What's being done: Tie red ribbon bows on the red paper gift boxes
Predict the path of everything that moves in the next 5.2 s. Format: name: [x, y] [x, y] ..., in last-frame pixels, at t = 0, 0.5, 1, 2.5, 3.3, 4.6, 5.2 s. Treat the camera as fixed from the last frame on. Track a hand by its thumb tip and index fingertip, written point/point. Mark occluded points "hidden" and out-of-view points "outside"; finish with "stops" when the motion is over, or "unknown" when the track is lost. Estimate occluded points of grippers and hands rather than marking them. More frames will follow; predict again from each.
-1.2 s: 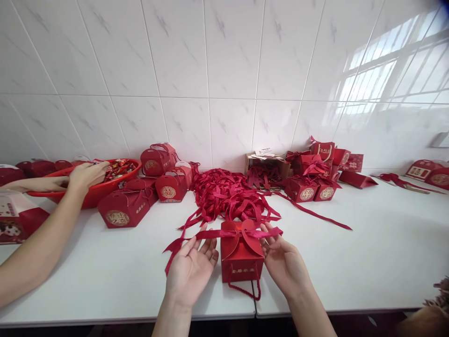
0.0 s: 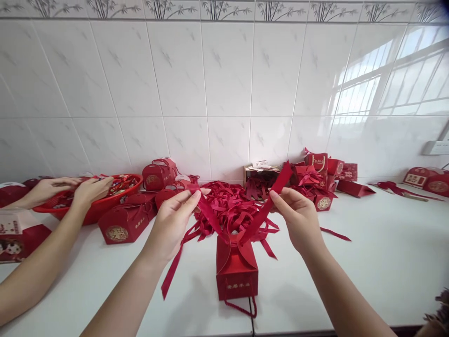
red gift box with rope handle: [236, 269] [236, 269] [236, 269] [236, 269] [241, 263] [243, 277] [246, 278]
red satin ribbon: [239, 240] [232, 241] [235, 237] [236, 208] [238, 239] [241, 250] [243, 243]
left hand: [202, 192]/[207, 186] [212, 168]/[218, 166] [217, 165]/[226, 164] [221, 200]/[216, 182] [229, 249]/[228, 239] [224, 258]/[219, 273] [234, 258]/[252, 248]
right hand: [274, 192]/[270, 199] [263, 177]/[259, 183] [265, 171]/[262, 177] [260, 212]/[249, 212] [253, 246]/[243, 232] [265, 244]/[268, 259] [250, 260]/[250, 262]

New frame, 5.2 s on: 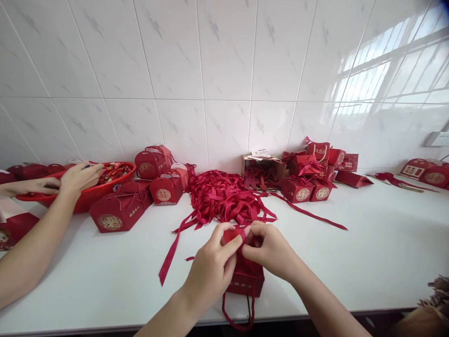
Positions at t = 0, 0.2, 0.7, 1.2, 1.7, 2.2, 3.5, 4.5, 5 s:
red gift box with rope handle: [243, 270] [243, 270] [242, 264] [240, 266] [282, 241] [341, 203] stops
red satin ribbon: [241, 234] [243, 243] [240, 246] [238, 246] [284, 221] [356, 190] stops
red gift box with rope handle: [119, 211] [119, 211] [119, 211] [119, 211] [119, 211] [119, 211] [119, 211] [121, 210] [165, 243]
red satin ribbon: [175, 243] [175, 243] [175, 243] [175, 243] [175, 243] [180, 230] [217, 263] [264, 265] [267, 279]
left hand: [230, 248]/[250, 238] [233, 250]/[250, 254] [221, 247]/[218, 258] [223, 248]/[216, 251] [217, 247]/[220, 228] [193, 242]/[182, 236] [210, 270]/[208, 244] [139, 217]/[111, 208] [160, 248]/[142, 223]
right hand: [247, 249]/[248, 252] [252, 257]/[254, 253] [265, 243]/[270, 247] [263, 287]/[253, 218] [289, 242]/[309, 211] [275, 257]/[279, 235] [240, 307]/[224, 290] [318, 236]/[315, 228] unknown

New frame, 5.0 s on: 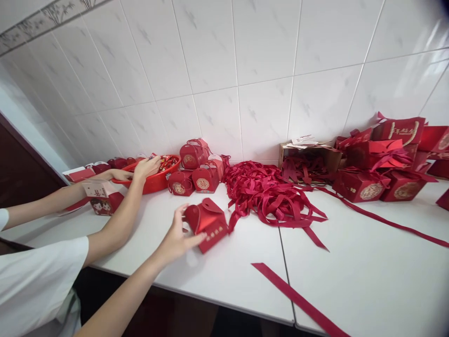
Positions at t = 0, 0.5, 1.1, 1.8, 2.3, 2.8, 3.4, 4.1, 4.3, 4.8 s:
red gift box with rope handle: [206, 225] [272, 274] [276, 279] [273, 274] [268, 277] [267, 279] [273, 269] stops
red satin ribbon: [320, 286] outside [318, 290] [308, 255] [261, 252] [258, 252] [265, 251] [271, 252] [273, 251] [270, 248]
left hand: [202, 228]/[187, 204] [254, 308]/[259, 226] [275, 253]/[278, 256] [268, 254]/[261, 248] [242, 248]/[234, 247] [236, 242]/[232, 244] [212, 238]/[209, 239] [243, 241]/[232, 253] [233, 247]/[232, 247] [235, 248]/[243, 257]

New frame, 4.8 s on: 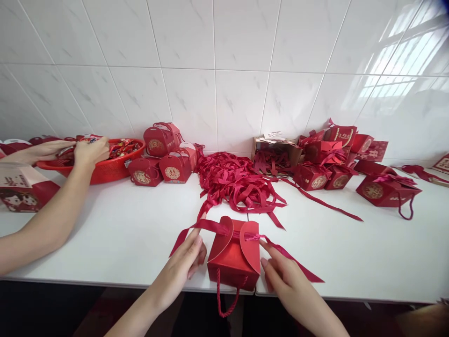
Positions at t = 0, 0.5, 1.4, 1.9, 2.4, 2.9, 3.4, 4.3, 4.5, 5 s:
red satin ribbon: [237, 234] [239, 234] [243, 233] [240, 228] [252, 232] [253, 228] [250, 169] [234, 203] [239, 202] [241, 233]
left hand: [203, 238]/[212, 246] [221, 228]/[214, 211] [201, 230]/[205, 224] [180, 213]/[179, 203] [218, 172]/[223, 171] [209, 139]/[216, 143] [247, 176]/[226, 176] [228, 193]/[223, 159] [224, 214]/[216, 155] [193, 232]/[195, 221]
right hand: [260, 259]/[254, 242] [278, 232]/[277, 225] [293, 239]/[286, 237] [310, 224]/[305, 220] [335, 166]/[319, 165] [312, 150]/[292, 153] [250, 177]/[251, 180] [258, 212]/[237, 210] [275, 212]/[259, 200] [309, 223]/[306, 213]

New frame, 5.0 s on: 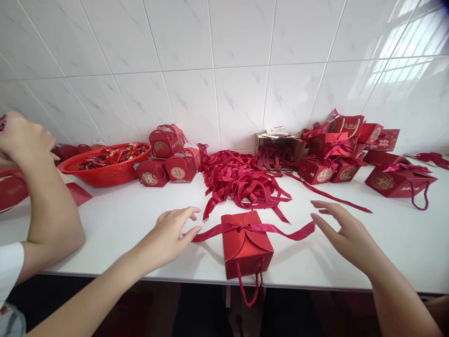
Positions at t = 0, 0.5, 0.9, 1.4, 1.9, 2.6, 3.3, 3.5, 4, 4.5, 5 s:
red gift box with rope handle: [246, 244] [250, 244] [247, 244] [251, 250] [251, 247] [250, 253] [245, 249] [247, 251] [247, 249] [285, 245] [375, 183]
red satin ribbon: [246, 227] [247, 229] [245, 231] [249, 224] [249, 223] [247, 232] [245, 233] [246, 235] [244, 236] [287, 231] [385, 171]
left hand: [199, 226]/[200, 216] [237, 230]/[222, 235] [221, 242]/[217, 250] [241, 233]/[252, 234] [235, 237]/[254, 226] [240, 234]/[245, 239] [231, 231]/[221, 244] [233, 228]/[223, 245] [225, 234]/[216, 243] [222, 227]/[226, 210] [215, 212]/[214, 217]
right hand: [313, 216]/[309, 206] [264, 222]/[260, 213] [278, 231]/[282, 251] [247, 228]/[245, 236] [256, 235]/[256, 240] [254, 242]/[252, 244] [271, 231]/[273, 233] [271, 228]/[275, 231] [279, 238]/[275, 225] [294, 256]/[299, 204] [282, 232]/[283, 214]

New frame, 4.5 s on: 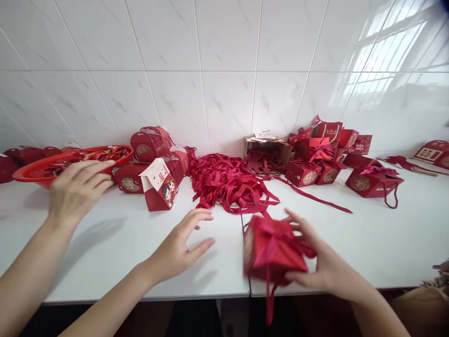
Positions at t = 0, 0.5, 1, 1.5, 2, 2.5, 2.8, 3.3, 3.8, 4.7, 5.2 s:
red gift box with rope handle: [275, 250] [354, 186] stops
red satin ribbon: [276, 236] [362, 175] stops
cartoon couple gift box: [160, 185] [160, 185] [160, 185] [158, 186] [200, 209] [204, 194] [203, 194] [204, 186] [203, 187] [201, 189] [218, 169]
red satin ribbon: [199, 203] [205, 212] [201, 230] [191, 242] stops
short red handle strap: hidden hidden hidden hidden hidden hidden [269, 165] [271, 130] [251, 168] [252, 169] [241, 172]
left hand: [209, 237]/[213, 219] [203, 220]/[202, 226] [197, 234]/[184, 241] [156, 176]/[131, 163] [196, 185]/[168, 154] [196, 186]/[182, 170] [191, 189]/[179, 174] [185, 178]/[164, 156] [219, 160]/[232, 149] [200, 178]/[201, 159] unknown
right hand: [284, 264]/[287, 209] [271, 239]/[272, 220] [289, 192]/[292, 186] [292, 193]/[291, 195] [268, 184]/[267, 184] [277, 174]/[274, 171] [267, 164]/[270, 170] [262, 138]/[267, 139] [243, 163]/[236, 163] [236, 157]/[234, 152] [230, 155]/[227, 153]

